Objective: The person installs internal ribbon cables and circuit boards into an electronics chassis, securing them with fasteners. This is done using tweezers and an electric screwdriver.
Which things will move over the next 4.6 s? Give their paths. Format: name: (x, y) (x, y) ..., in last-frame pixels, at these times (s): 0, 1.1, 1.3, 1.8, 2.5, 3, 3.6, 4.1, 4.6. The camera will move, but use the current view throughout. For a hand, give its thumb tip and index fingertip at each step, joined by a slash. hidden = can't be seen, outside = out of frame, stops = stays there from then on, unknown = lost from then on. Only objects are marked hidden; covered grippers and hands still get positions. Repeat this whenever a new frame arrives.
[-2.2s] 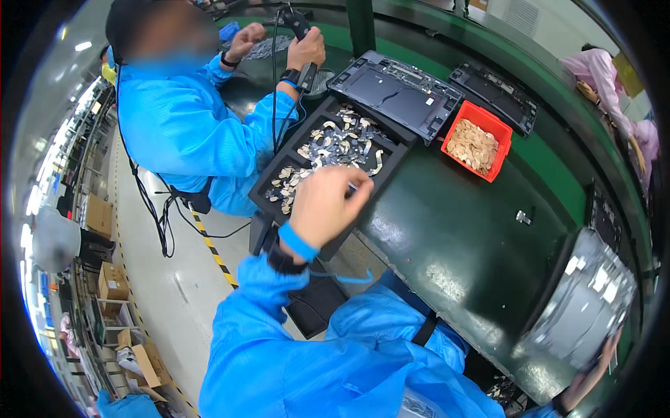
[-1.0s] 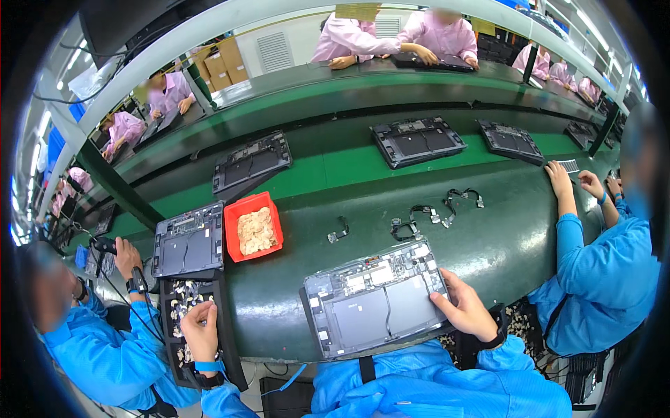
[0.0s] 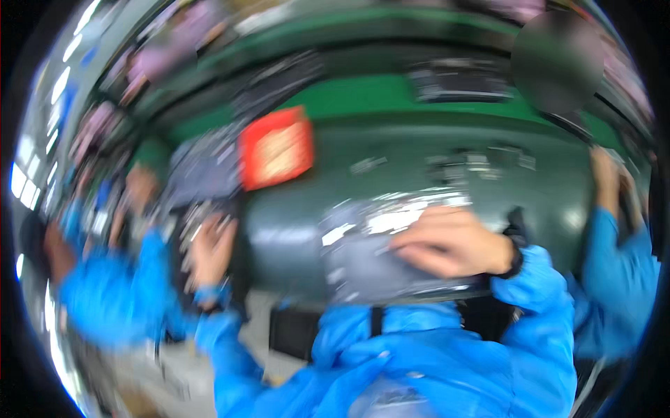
black ribbon cable with small circuit board: hidden (218, 231) (215, 228) (425, 179) (402, 176) (413, 187) (401, 196) (400, 173) (404, 190)
left hand: (232, 227)/(223, 216) (226, 238)/(221, 234) (214, 234)/(211, 234) (412, 209)/(413, 197) (397, 184)/(396, 165) (400, 190)/(403, 177) (391, 197)/(389, 192) (366, 173)/(369, 162) (397, 190)/(398, 179)
right hand: (411, 251)/(401, 241) (417, 223)/(411, 219) (420, 219)/(415, 216) (427, 203)/(412, 182) (410, 192)/(400, 173) (419, 187)/(409, 185) (413, 197)/(402, 195) (409, 185)/(396, 173) (410, 197)/(399, 186)

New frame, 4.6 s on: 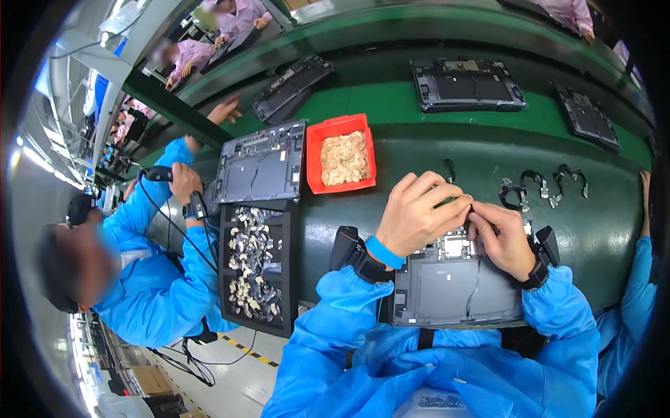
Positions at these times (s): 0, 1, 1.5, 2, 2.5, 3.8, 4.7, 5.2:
open grey tablet chassis on foam pad: (461, 277) (461, 277) (466, 279) (464, 297) (463, 298) (462, 299) (468, 299) (469, 298)
black ribbon cable with small circuit board: (470, 211) (463, 198) (510, 202) (511, 271) (502, 264) (499, 268) (528, 271) (525, 282)
left hand: (463, 211)/(467, 200) (455, 207)/(452, 207) (465, 230)/(465, 222) (474, 270)/(495, 262) (472, 267)/(485, 260) (474, 267)/(490, 263) (478, 265)/(501, 259) (511, 289)/(519, 278)
right hand: (474, 218)/(464, 205) (469, 225)/(463, 200) (507, 200)/(494, 188) (514, 267)/(513, 266) (505, 258)/(505, 260) (505, 260)/(504, 262) (534, 257)/(535, 250) (547, 249)/(544, 245)

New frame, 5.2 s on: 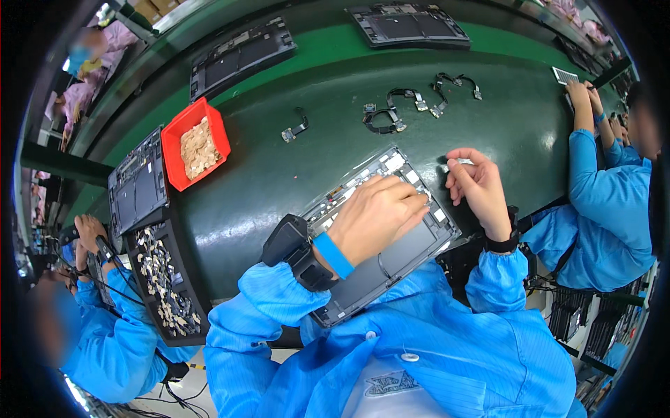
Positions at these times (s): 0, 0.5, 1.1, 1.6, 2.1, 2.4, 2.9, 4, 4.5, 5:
open grey tablet chassis on foam pad: (375, 238) (379, 234) (376, 232) (359, 221) (357, 223) (357, 221) (458, 144) (305, 36) stops
open grey tablet chassis on foam pad: (241, 57) (241, 57) (241, 57) (241, 57) (241, 57) (241, 57) (241, 57) (178, 83) (122, 76) (354, 248)
black ribbon cable with small circuit board: (427, 202) (429, 200) (427, 193) (415, 188) (417, 189) (417, 189) hidden hidden hidden hidden
left hand: (418, 214)/(423, 200) (421, 210)/(421, 200) (421, 203)/(421, 192) (426, 269)/(411, 201) (410, 277)/(428, 217) (411, 276)/(430, 222) (346, 283)/(330, 233) (312, 249)/(314, 245) (320, 254)/(318, 247) (312, 258)/(294, 237)
right hand: (450, 162)/(445, 159) (448, 164)/(444, 163) (444, 171)/(439, 167) (420, 193)/(424, 189) (435, 210)/(423, 181) (437, 218)/(433, 181) (543, 115)/(533, 92) (226, 60)/(253, 52) outside (439, 231)/(429, 220)

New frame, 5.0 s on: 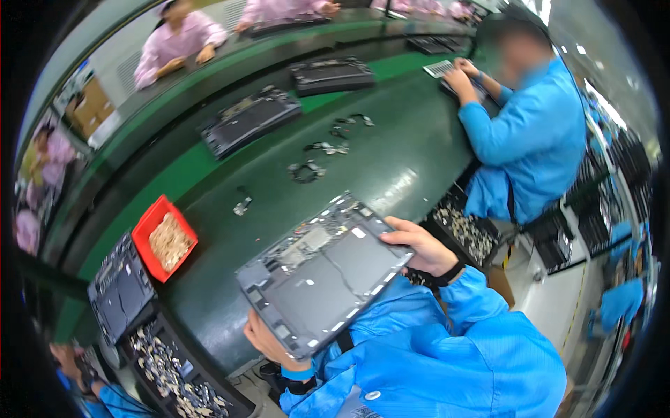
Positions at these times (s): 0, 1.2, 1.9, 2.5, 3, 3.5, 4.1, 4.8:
black ribbon cable with small circuit board: hidden hidden (161, 365) (171, 296) (336, 147) (273, 180) (264, 204) (266, 212)
left hand: (297, 311)/(273, 301) (245, 401)/(220, 387) (165, 360)/(161, 358) (163, 327)/(158, 324) (334, 208)/(321, 194) (269, 206)/(262, 193) (263, 217)/(256, 204) (263, 227)/(261, 212)
right hand: (383, 234)/(372, 233) (374, 234)/(360, 229) (387, 228)/(365, 234) (397, 211)/(382, 194) (341, 170)/(318, 151) (286, 190)/(267, 166) (285, 213)/(268, 196) (293, 219)/(269, 210)

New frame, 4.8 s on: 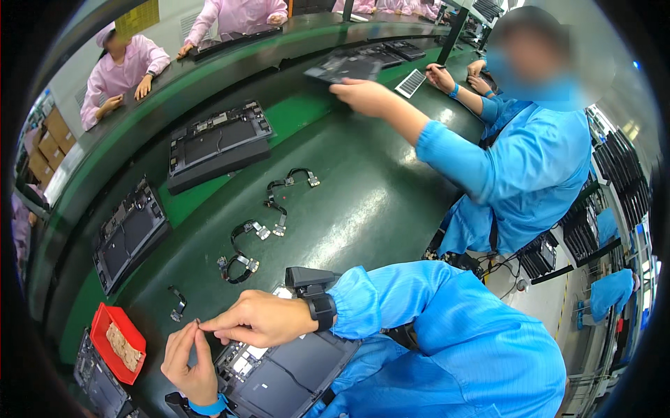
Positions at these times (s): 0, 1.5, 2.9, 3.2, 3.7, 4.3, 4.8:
black ribbon cable with small circuit board: (198, 324) (212, 337) (214, 320) (221, 329) (218, 319) (220, 313) (219, 311)
left hand: (200, 335)/(193, 322) (215, 340)/(206, 341) (219, 330)/(205, 322) (219, 334)/(213, 332) (184, 338)/(180, 340) (222, 331)/(214, 320) (209, 324)/(207, 309)
right hand: (227, 333)/(199, 326) (232, 336)/(206, 332) (225, 323)/(217, 316) (232, 331)/(222, 325) (227, 319)/(222, 315) (229, 315)/(222, 313) (230, 316)/(217, 310)

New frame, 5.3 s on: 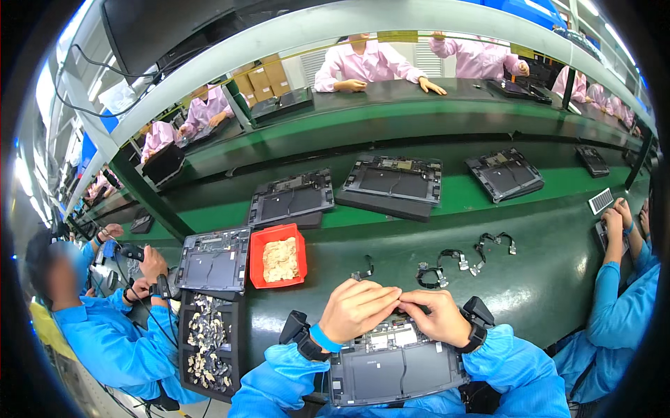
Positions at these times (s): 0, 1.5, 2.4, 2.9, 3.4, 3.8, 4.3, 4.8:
black ribbon cable with small circuit board: (401, 304) (399, 293) (466, 299) (458, 330) (453, 328) (445, 330) (437, 331) (437, 330)
left hand: (393, 306)/(397, 293) (381, 304)/(376, 299) (414, 330)/(426, 321) (417, 338)/(439, 331) (413, 336)/(428, 329) (417, 336)/(428, 329) (413, 332)/(423, 326) (413, 333)/(422, 326)
right hand: (403, 307)/(397, 298) (411, 302)/(403, 289) (464, 302)/(457, 291) (456, 334)/(459, 327) (455, 333)/(456, 331) (450, 333)/(451, 331) (441, 335)/(444, 332) (441, 335)/(443, 331)

